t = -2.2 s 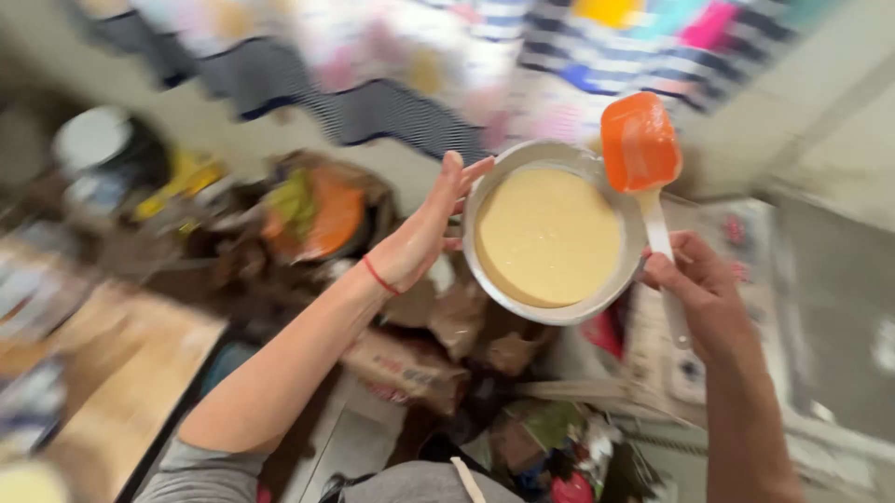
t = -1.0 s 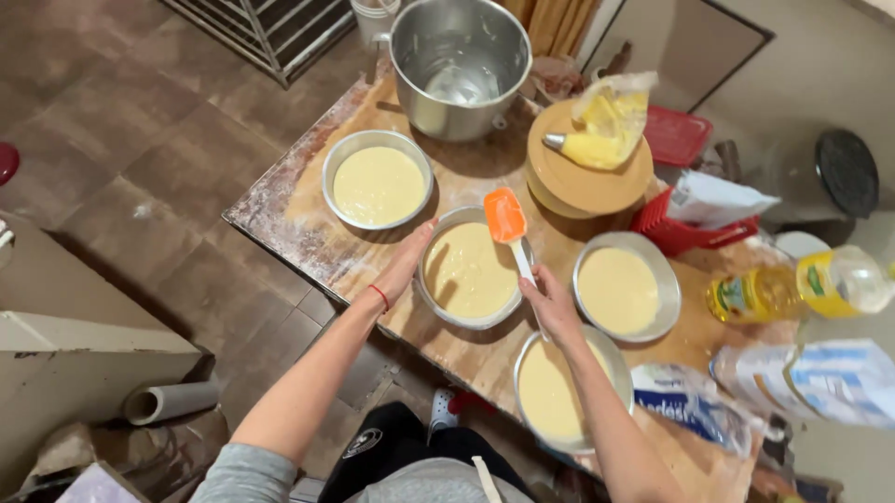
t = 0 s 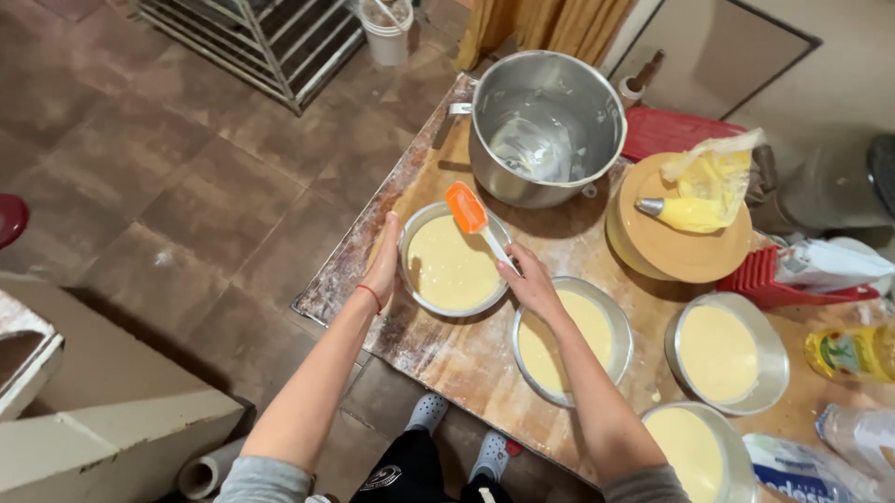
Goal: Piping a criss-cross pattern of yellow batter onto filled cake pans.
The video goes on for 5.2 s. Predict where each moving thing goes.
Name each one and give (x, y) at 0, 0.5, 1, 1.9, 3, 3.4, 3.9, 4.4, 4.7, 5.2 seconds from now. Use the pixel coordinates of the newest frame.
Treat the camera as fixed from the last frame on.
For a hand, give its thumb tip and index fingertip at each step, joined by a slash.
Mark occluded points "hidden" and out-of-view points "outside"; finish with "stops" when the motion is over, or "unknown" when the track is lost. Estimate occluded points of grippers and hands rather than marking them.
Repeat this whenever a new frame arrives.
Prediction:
orange spatula with white handle: (488, 238) (634, 299) outside hidden hidden hidden hidden hidden outside hidden
round metal cake pan with batter: (454, 258) (582, 296) outside hidden outside outside outside hidden hidden hidden
left hand: (391, 218)/(408, 220) (504, 221)/(539, 209) outside unknown
right hand: (498, 264)/(505, 256) (629, 347)/(627, 336) outside unknown

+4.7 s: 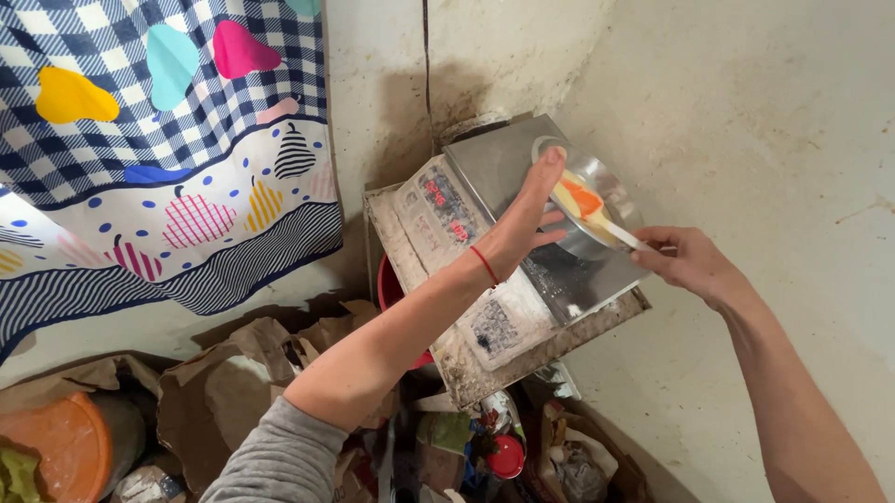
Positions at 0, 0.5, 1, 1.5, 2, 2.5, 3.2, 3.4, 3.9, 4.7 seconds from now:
orange spatula with white handle: (607, 225) (626, 209) (635, 223) (605, 224) (380, 296) outside outside outside outside outside
round metal cake pan with batter: (587, 200) (558, 204) stops
left hand: (547, 156)/(552, 153) (481, 171)/(487, 174) (439, 112)/(463, 120) (483, 173)/(485, 149) (234, 405)/(198, 375) unknown
right hand: (635, 256)/(627, 245) (652, 248)/(635, 245) (642, 245)/(623, 231) (619, 241)/(592, 229) (417, 306)/(390, 314) outside outside outside outside outside

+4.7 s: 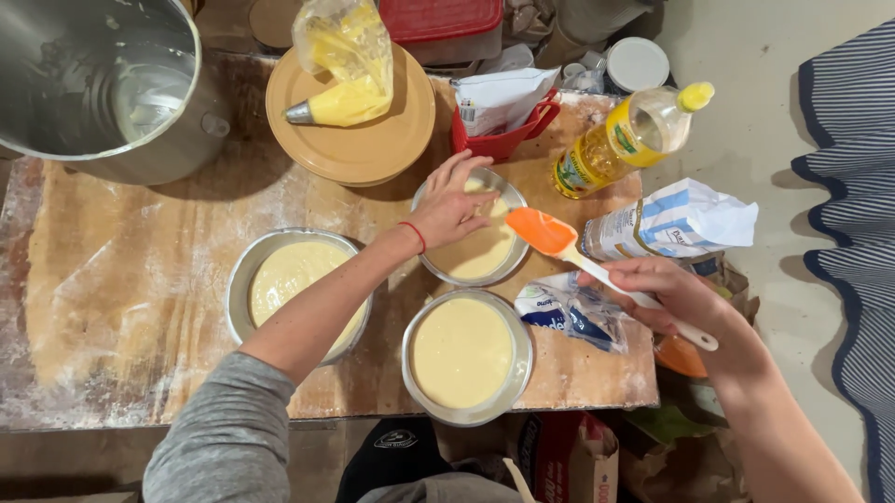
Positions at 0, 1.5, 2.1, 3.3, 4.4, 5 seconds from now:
orange spatula with white handle: (590, 267) (548, 250) (589, 252) outside outside outside
left hand: (486, 227)/(496, 202) (489, 261)/(489, 217) (498, 274)/(513, 217) outside outside outside/(784, 478)
right hand: (615, 276)/(586, 284) (572, 266)/(540, 258) (611, 276)/(578, 265) outside outside outside

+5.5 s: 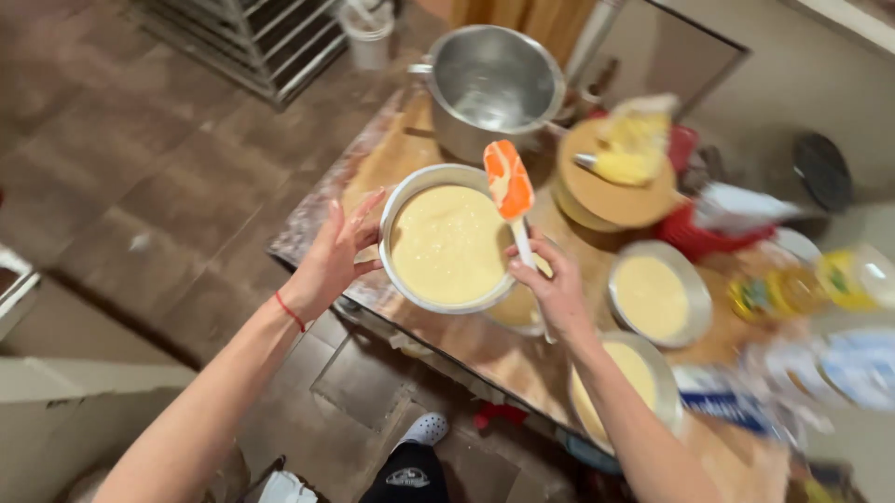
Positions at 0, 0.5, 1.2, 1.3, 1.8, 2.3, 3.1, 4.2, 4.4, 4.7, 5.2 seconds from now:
orange spatula with white handle: (520, 235) (432, 217) (624, 380) (637, 407) (672, 434) outside hidden hidden hidden hidden hidden
round metal cake pan with batter: (450, 239) (383, 223) (372, 212) (372, 212) (372, 212) hidden hidden hidden hidden hidden hidden
round metal cake pan with batter: (624, 391) (624, 391) (624, 391) (624, 391) (640, 401) outside hidden hidden hidden hidden hidden
left hand: (334, 202)/(386, 193) (304, 199)/(329, 194) (547, 313)/(552, 304) (564, 324)/(560, 315) (611, 325)/(606, 323) outside unknown
right hand: (514, 266)/(509, 257) (429, 237)/(427, 231) (612, 404)/(614, 390) (623, 428)/(624, 415) (656, 454)/(656, 442) outside unknown

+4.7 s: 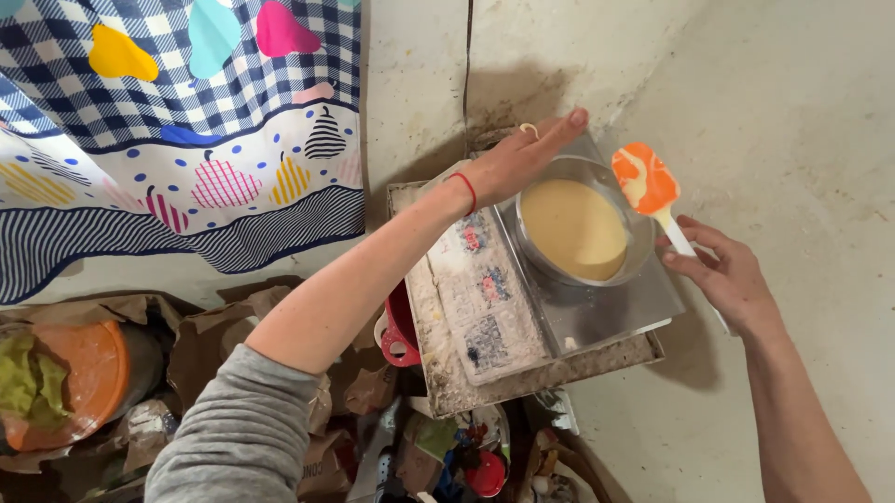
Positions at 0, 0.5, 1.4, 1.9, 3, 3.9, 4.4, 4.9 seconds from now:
orange spatula with white handle: (673, 231) (650, 231) (634, 232) (638, 242) (650, 240) (643, 247) (652, 253) (652, 242)
round metal cake pan with batter: (580, 222) (582, 221) (602, 213) (599, 212) (575, 216) (611, 210) (590, 212) (574, 218)
left hand: (576, 119)/(575, 117) (563, 162)/(559, 157) (564, 206)/(551, 149) (553, 207)/(538, 150) (524, 207)/(502, 162) (580, 193)/(574, 144) (537, 203)/(532, 159) (504, 186)/(488, 147)
right hand: (666, 259)/(662, 239) (666, 253)/(667, 240) (658, 255)/(648, 232) (657, 271)/(647, 256) (664, 255)/(652, 253) (661, 268)/(654, 251) (655, 277)/(640, 267) (667, 253)/(636, 259)

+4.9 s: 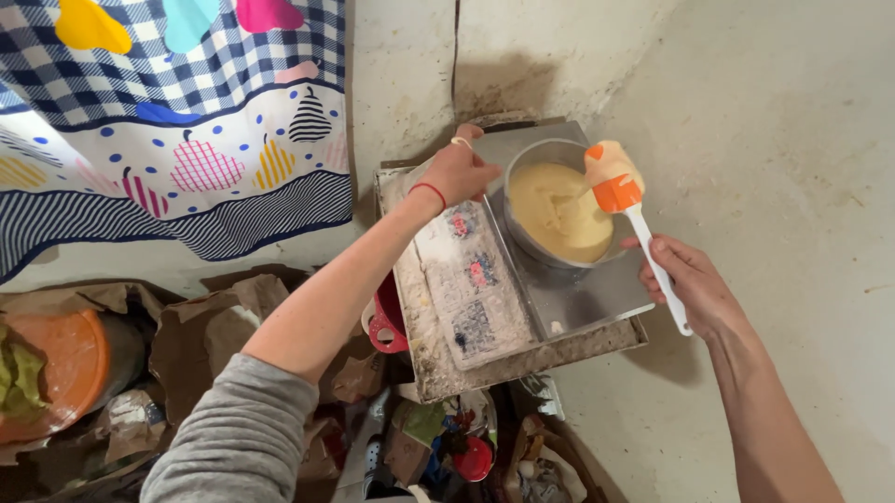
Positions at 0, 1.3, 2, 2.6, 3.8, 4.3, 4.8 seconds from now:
orange spatula with white handle: (640, 228) (606, 244) outside outside outside outside (53, 462)
round metal cake pan with batter: (565, 204) (544, 200) outside outside outside outside hidden
left hand: (495, 171)/(479, 132) (466, 178)/(463, 122) outside outside outside unknown
right hand: (656, 239)/(625, 245) (625, 257)/(588, 253) outside outside outside outside (92, 458)/(64, 483)

